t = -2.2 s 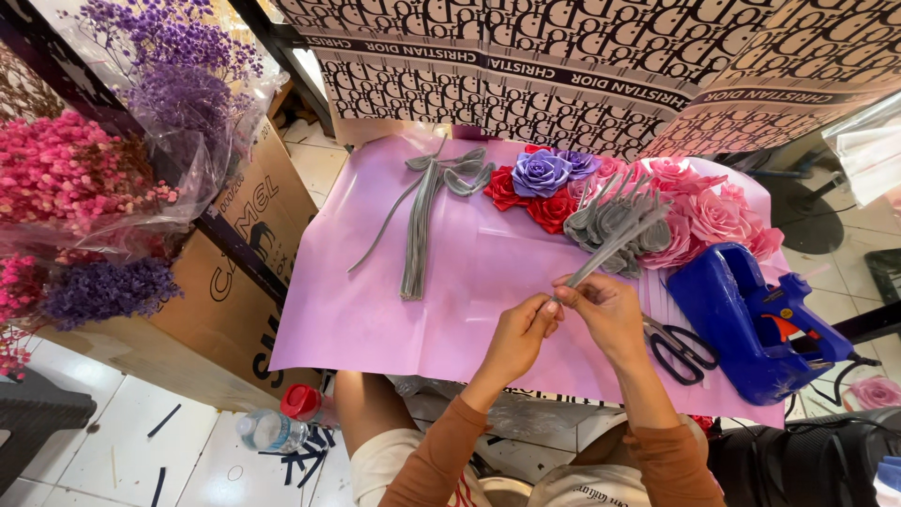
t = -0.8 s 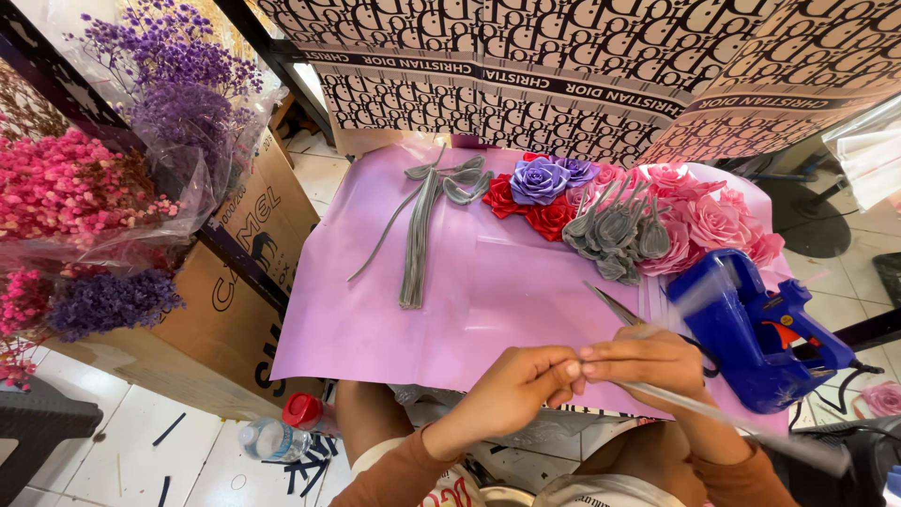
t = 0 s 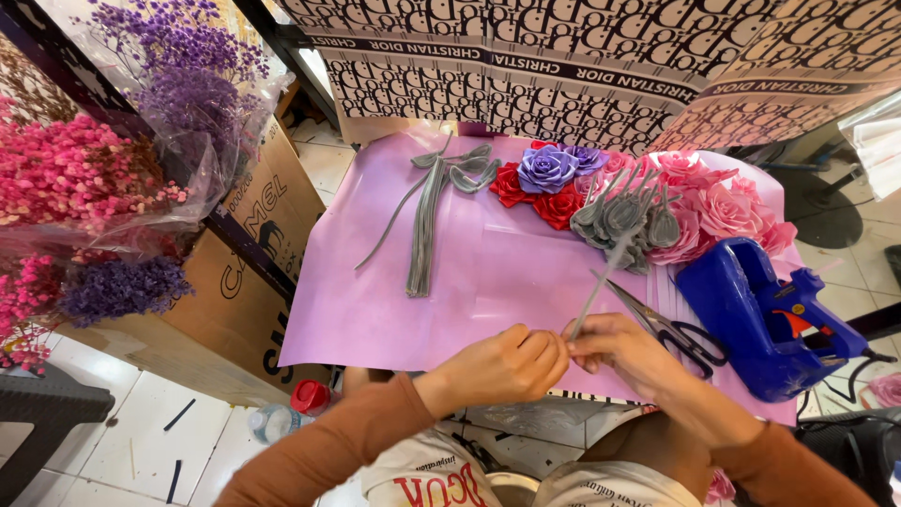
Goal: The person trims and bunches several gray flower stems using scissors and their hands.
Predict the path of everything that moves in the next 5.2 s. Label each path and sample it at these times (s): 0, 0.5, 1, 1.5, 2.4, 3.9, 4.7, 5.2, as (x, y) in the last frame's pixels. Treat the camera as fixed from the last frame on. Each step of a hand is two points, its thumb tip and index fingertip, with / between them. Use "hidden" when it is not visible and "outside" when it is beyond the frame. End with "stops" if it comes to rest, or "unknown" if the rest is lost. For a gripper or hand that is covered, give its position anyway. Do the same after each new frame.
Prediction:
small bunch of gray pipe-cleaner stems: (574, 331) (530, 297) (558, 333) (574, 342) (569, 331) (531, 299) (556, 318) (575, 303)
left hand: (554, 350)/(554, 339) (521, 301)/(538, 305) (555, 332)/(569, 350) (562, 347)/(557, 361) (559, 338)/(556, 350) (527, 301)/(533, 303) (548, 337)/(545, 343) (425, 243)/(432, 246)
right hand: (567, 344)/(566, 349) (650, 278)/(674, 273) (574, 332)/(567, 328) (583, 357)/(577, 352) (568, 342)/(571, 338) (580, 346)/(570, 334) (565, 333)/(555, 332) (575, 311)/(572, 306)

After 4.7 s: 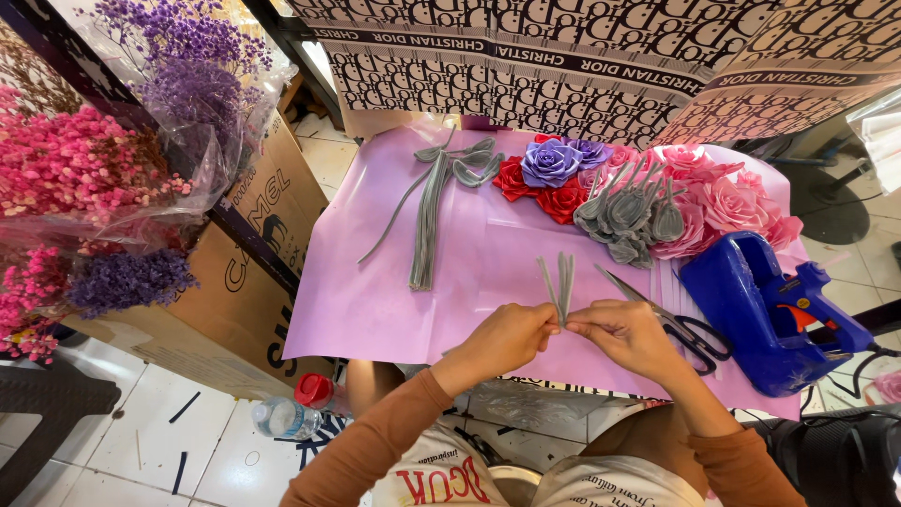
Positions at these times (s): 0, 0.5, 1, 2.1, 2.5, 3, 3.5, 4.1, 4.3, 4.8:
small bunch of gray pipe-cleaner stems: (560, 310) (578, 296) (553, 301) (561, 310) (559, 306) (544, 310) (546, 299) (547, 313) (546, 307) (549, 329)
left hand: (552, 329)/(548, 334) (428, 236)/(435, 239) (545, 294)/(551, 287) (559, 314)/(557, 310) (560, 310)/(552, 310) (547, 313)/(542, 313) (547, 296)/(547, 292) (546, 320)/(549, 315) (545, 314)/(548, 308) (548, 337)/(551, 336)
right hand: (569, 324)/(559, 323) (579, 303)/(576, 298) (550, 312)/(550, 307) (571, 288)/(573, 281) (567, 273)/(563, 278) (601, 234)/(577, 241) (564, 311)/(556, 307) (571, 315)/(563, 311) (562, 312)/(557, 304) (571, 334)/(554, 331)

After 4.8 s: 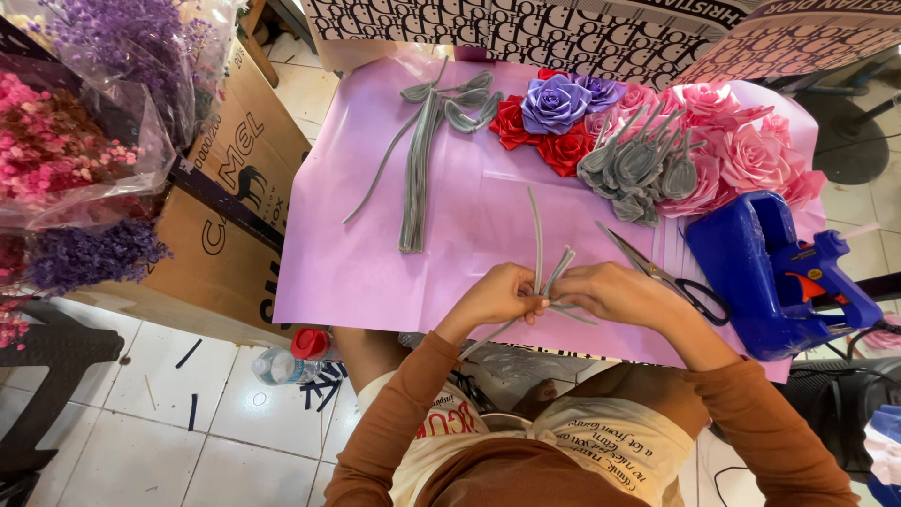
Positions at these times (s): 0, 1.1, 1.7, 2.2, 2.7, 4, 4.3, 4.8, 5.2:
small bunch of gray pipe-cleaner stems: (545, 297) (547, 304) (539, 286) (536, 286) (528, 295) (497, 305) (512, 307) (514, 293) (523, 276)
left hand: (543, 305)/(546, 303) (544, 313)/(548, 308) (535, 293)/(536, 287) (539, 293)/(539, 289) (527, 301)/(525, 297) (493, 307)/(491, 307) (516, 312)/(513, 311) (515, 299)/(513, 303) (525, 278)/(522, 278)
right hand: (568, 304)/(550, 301) (575, 282)/(569, 271) (562, 284)/(552, 276) (559, 294)/(557, 291) (571, 295)/(573, 303) (629, 262)/(627, 268) (561, 288)/(548, 290) (542, 286)/(538, 276) (538, 298)/(534, 311)

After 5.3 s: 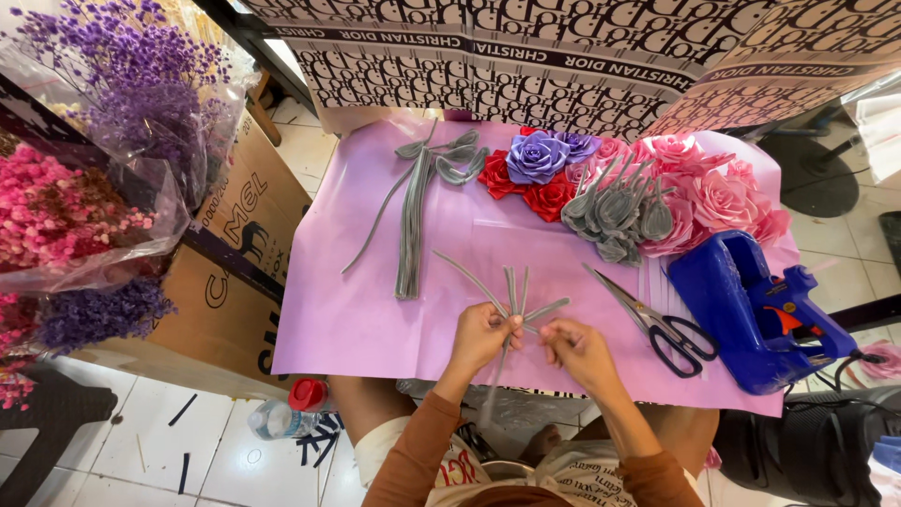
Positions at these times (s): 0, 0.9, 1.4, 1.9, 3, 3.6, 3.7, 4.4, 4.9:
small bunch of gray pipe-cleaner stems: (518, 318) (511, 338) (519, 348) (520, 357) (529, 360) (523, 339) (525, 333) (527, 327) (524, 323)
left hand: (519, 320)/(517, 320) (511, 341)/(510, 336) (519, 354)/(519, 351) (522, 361)/(521, 357) (524, 361)/(520, 361) (509, 331)/(514, 332) (498, 317)/(510, 314) (517, 337)/(521, 305) (524, 333)/(527, 305)
right hand: (543, 331)/(540, 344) (571, 295)/(565, 293) (580, 273)/(568, 279) (554, 328)/(545, 326) (534, 352)/(567, 372) (549, 345)/(569, 366) (553, 338)/(573, 361) (553, 330)/(576, 357) (550, 326)/(571, 353)

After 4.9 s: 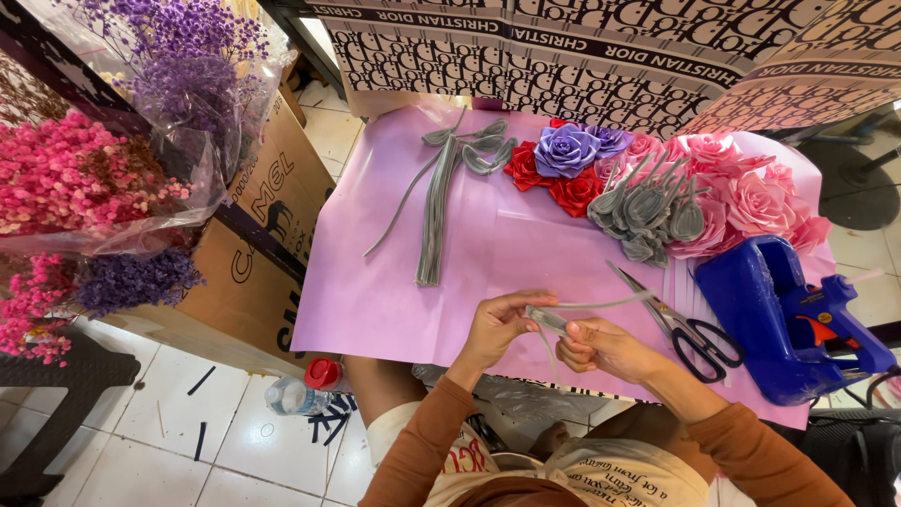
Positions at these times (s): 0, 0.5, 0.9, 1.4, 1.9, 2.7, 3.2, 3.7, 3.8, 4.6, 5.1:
small bunch of gray pipe-cleaner stems: (543, 317) (546, 316) (539, 325) (551, 293) (539, 298) (544, 294) (547, 292) (551, 287) (551, 286) (549, 288) (543, 294)
left hand: (543, 326)/(547, 298) (541, 311)/(545, 298) (538, 318)/(540, 309) (534, 283)/(533, 279) (520, 297)/(525, 290) (541, 312)/(538, 307) (534, 307)/(545, 296) (533, 304)/(543, 302) (532, 303)/(542, 303) (529, 306)/(539, 300) (517, 300)/(523, 298)
right hand: (570, 322)/(589, 350) (563, 319)/(587, 344) (624, 245)/(597, 250) (535, 294)/(524, 292) (548, 279)/(540, 272) (548, 295)/(545, 287) (566, 311)/(561, 309) (567, 293)/(557, 278) (566, 291)/(551, 270) (564, 290)/(546, 276) (562, 299)/(553, 290)

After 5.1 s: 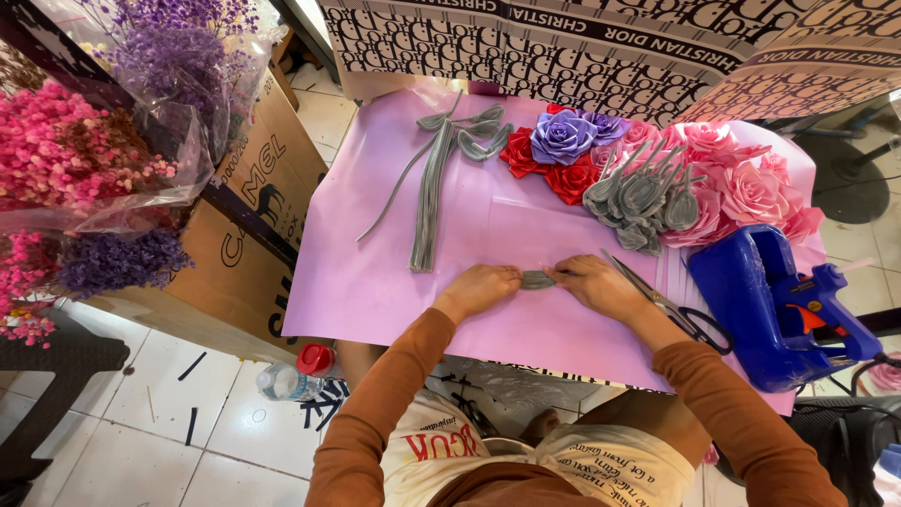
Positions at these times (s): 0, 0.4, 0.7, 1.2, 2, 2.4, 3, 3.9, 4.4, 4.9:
left hand: (511, 286)/(516, 284) (531, 293)/(542, 288) (536, 293)/(542, 290) (527, 293)/(537, 292) (529, 293)/(541, 293) (500, 289)/(513, 291) (496, 290)/(507, 293) (540, 278)/(539, 286) (547, 285)/(546, 290) (545, 292)/(543, 290)
right hand: (555, 285)/(547, 276) (560, 285)/(550, 269) (566, 285)/(556, 284) (580, 298)/(556, 285) (559, 282)/(556, 276) (562, 280)/(556, 280) (556, 277)/(558, 277) (563, 272)/(556, 266) (554, 277)/(552, 267) (548, 288)/(545, 268)

